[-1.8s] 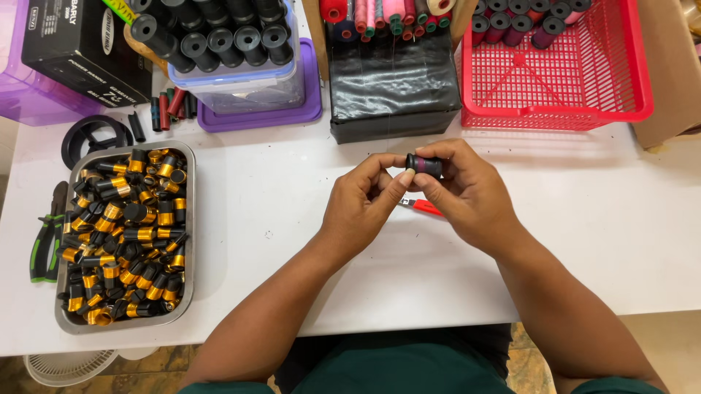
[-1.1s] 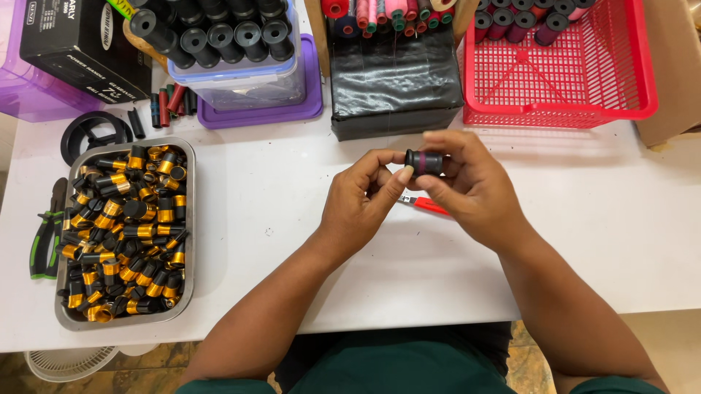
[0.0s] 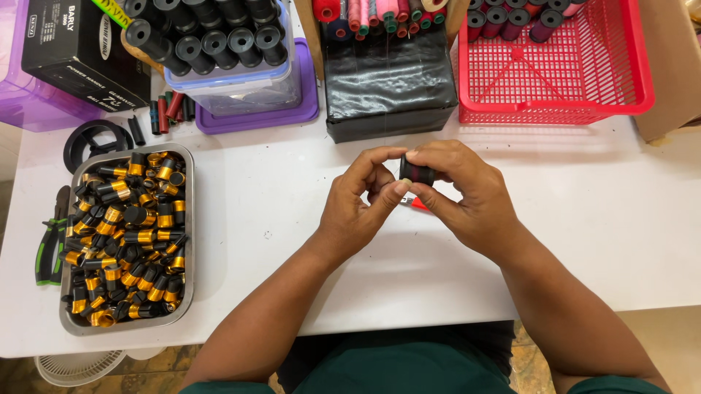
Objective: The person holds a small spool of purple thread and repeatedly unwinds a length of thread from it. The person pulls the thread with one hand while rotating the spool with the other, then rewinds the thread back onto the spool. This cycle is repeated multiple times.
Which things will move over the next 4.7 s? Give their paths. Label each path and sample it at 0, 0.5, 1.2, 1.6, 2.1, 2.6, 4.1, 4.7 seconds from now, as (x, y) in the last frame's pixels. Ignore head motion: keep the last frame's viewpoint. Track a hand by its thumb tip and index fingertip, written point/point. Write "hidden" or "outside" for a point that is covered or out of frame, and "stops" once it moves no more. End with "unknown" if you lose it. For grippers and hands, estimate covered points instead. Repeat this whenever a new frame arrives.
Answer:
small black spool of purple thread: (418, 170) (420, 172) (419, 175) (420, 173) (419, 175) (422, 174) (442, 132) (392, 207)
left hand: (403, 183)/(403, 152) (409, 190)/(405, 152) (409, 194)/(406, 151) (405, 190)/(407, 153) (407, 194)/(405, 154) (405, 189)/(407, 152) (388, 177)/(390, 172) (357, 159)/(355, 161)
right hand: (414, 187)/(411, 157) (417, 186)/(412, 151) (418, 191)/(411, 157) (420, 195)/(421, 143) (419, 192)/(412, 156) (418, 193)/(418, 139) (445, 142)/(447, 117) (398, 217)/(391, 198)

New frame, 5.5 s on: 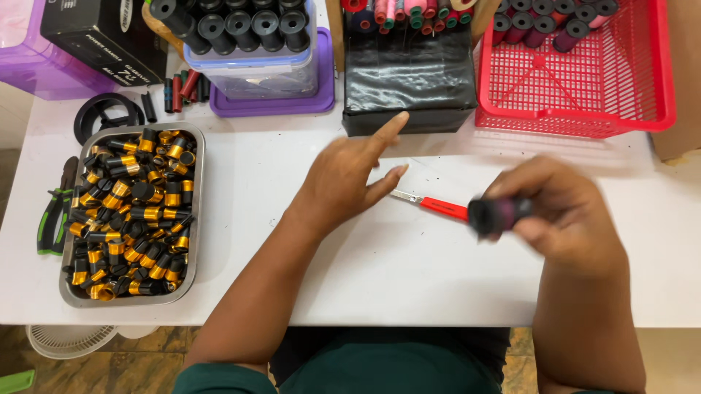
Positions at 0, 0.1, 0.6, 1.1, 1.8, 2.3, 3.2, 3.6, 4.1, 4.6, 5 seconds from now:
small black spool of purple thread: (498, 214) (530, 165) (468, 137) (402, 239) (543, 151) (471, 134) (396, 218) (507, 246) (476, 133) (399, 198) (435, 254)
left hand: (402, 168)/(401, 116) (408, 188)/(407, 131) (405, 225)/(400, 224) (352, 141)/(340, 142) (402, 180)/(387, 172) (397, 231)/(386, 231) (322, 143)/(316, 151) (363, 146)/(356, 153) (399, 263)/(404, 247) (339, 164)/(335, 173) (355, 142)/(349, 148)
right hand: (521, 230)/(502, 193) (555, 175)/(544, 147) (477, 137)/(478, 129) (410, 251)/(401, 230) (568, 150)/(556, 134) (486, 133)/(482, 128) (403, 227)/(400, 210) (536, 252)/(504, 223) (491, 133)/(491, 128) (402, 205)/(406, 190) (449, 265)/(438, 240)

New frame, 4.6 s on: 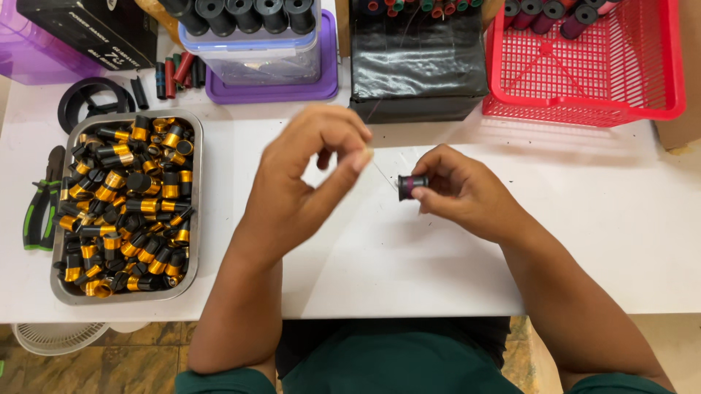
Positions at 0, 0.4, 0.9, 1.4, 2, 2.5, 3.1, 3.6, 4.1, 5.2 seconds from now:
small black spool of purple thread: (412, 187) (455, 244) (557, 113) (446, 151) (431, 232) (550, 122) (424, 168) (439, 229) (562, 126) (423, 229)
left hand: (366, 151)/(360, 161) (375, 128)/(368, 134) (416, 196)/(412, 176) (407, 225)/(404, 225) (371, 129)/(367, 136) (417, 196)/(417, 170) (388, 200)/(391, 198) (366, 119)/(360, 128) (413, 185)/(416, 143) (346, 112)/(343, 122)
right hand: (415, 194)/(419, 179) (470, 256)/(458, 230) (580, 115)/(578, 103) (449, 159)/(455, 143) (443, 245)/(434, 221) (560, 135)/(573, 108) (425, 184)/(429, 161) (457, 241)/(449, 220) (586, 132)/(592, 111) (439, 240)/(429, 219)

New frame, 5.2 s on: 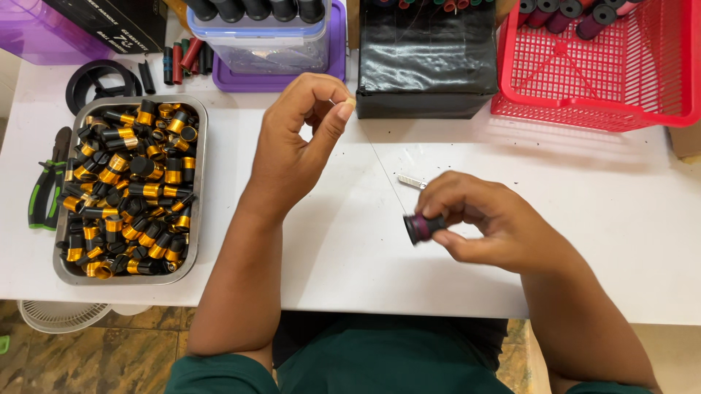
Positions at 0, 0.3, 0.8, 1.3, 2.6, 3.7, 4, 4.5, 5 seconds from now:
small black spool of purple thread: (422, 227) (583, 214) (498, 121) (406, 198) (422, 166) (573, 108) (488, 120) (409, 199) (571, 179)
left hand: (348, 105)/(346, 114) (399, 140)/(397, 144) (414, 245)/(427, 234) (338, 126)/(338, 133) (367, 184)/(367, 185) (406, 212)/(409, 173) (401, 237)/(401, 231) (323, 100)/(322, 110) (382, 121)/(376, 130)
right hand: (437, 239)/(429, 217) (625, 225)/(603, 191) (512, 124)/(521, 112) (413, 207)/(411, 189) (426, 176)/(429, 159) (588, 117)/(610, 100) (493, 128)/(507, 109) (417, 211)/(412, 193) (606, 184)/(589, 156)

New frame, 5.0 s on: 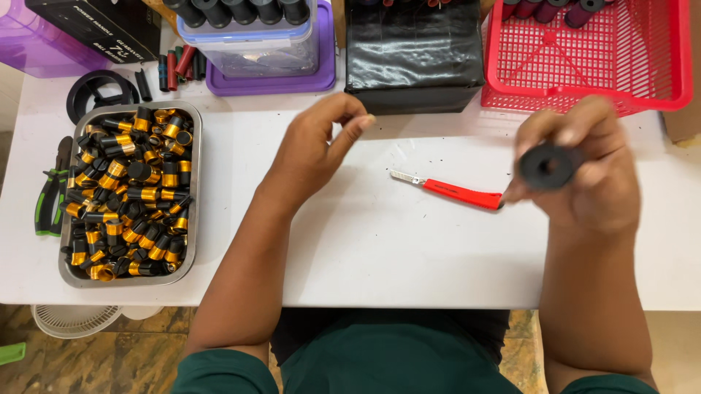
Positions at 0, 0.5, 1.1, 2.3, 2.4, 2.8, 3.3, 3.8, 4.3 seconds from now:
small black spool of purple thread: (551, 166) (478, 114) (397, 212) (419, 168) (409, 181) (448, 247) (584, 143) (493, 105) (409, 167)
left hand: (367, 119)/(362, 128) (390, 238)/(399, 234) (324, 114)/(320, 124) (341, 185)/(346, 192) (321, 153)/(327, 162) (350, 116)/(347, 130) (379, 151)/(377, 146) (394, 249)/(407, 230) (328, 143)/(331, 151)
right hand: (584, 170)/(568, 143) (489, 120)/(497, 107) (405, 221)/(400, 203) (422, 174)/(428, 158) (412, 189)/(417, 176) (472, 250)/(460, 227) (615, 147)/(603, 124) (507, 108)/(517, 97) (414, 181)/(414, 159)

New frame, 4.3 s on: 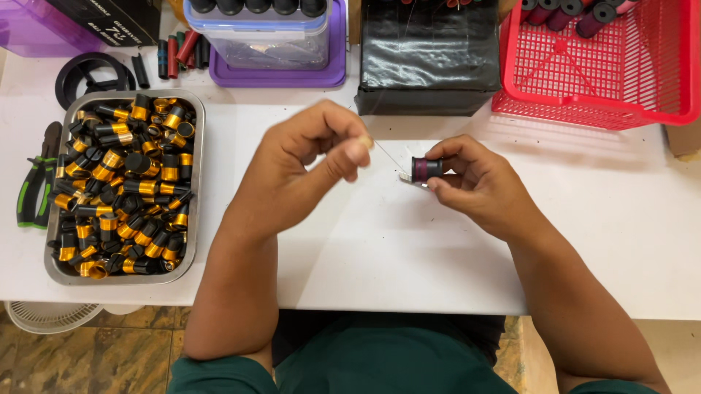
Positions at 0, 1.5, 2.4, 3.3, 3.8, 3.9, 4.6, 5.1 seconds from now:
small black spool of purple thread: (426, 170) (492, 120) (433, 219) (467, 134) (410, 204) (418, 208) (573, 116) (432, 162)
left hand: (362, 144)/(362, 152) (414, 269)/(435, 246) (342, 83)/(341, 88) (431, 235)/(430, 231) (342, 91)/(341, 102) (344, 87)/(344, 99) (426, 200)/(431, 149) (401, 203)/(405, 211)
right hand: (430, 185)/(431, 161) (509, 124)/(512, 111) (443, 231)/(439, 212) (475, 135)/(482, 124) (416, 211)/(414, 198) (428, 216)/(423, 202) (597, 120)/(610, 107) (439, 164)/(445, 153)

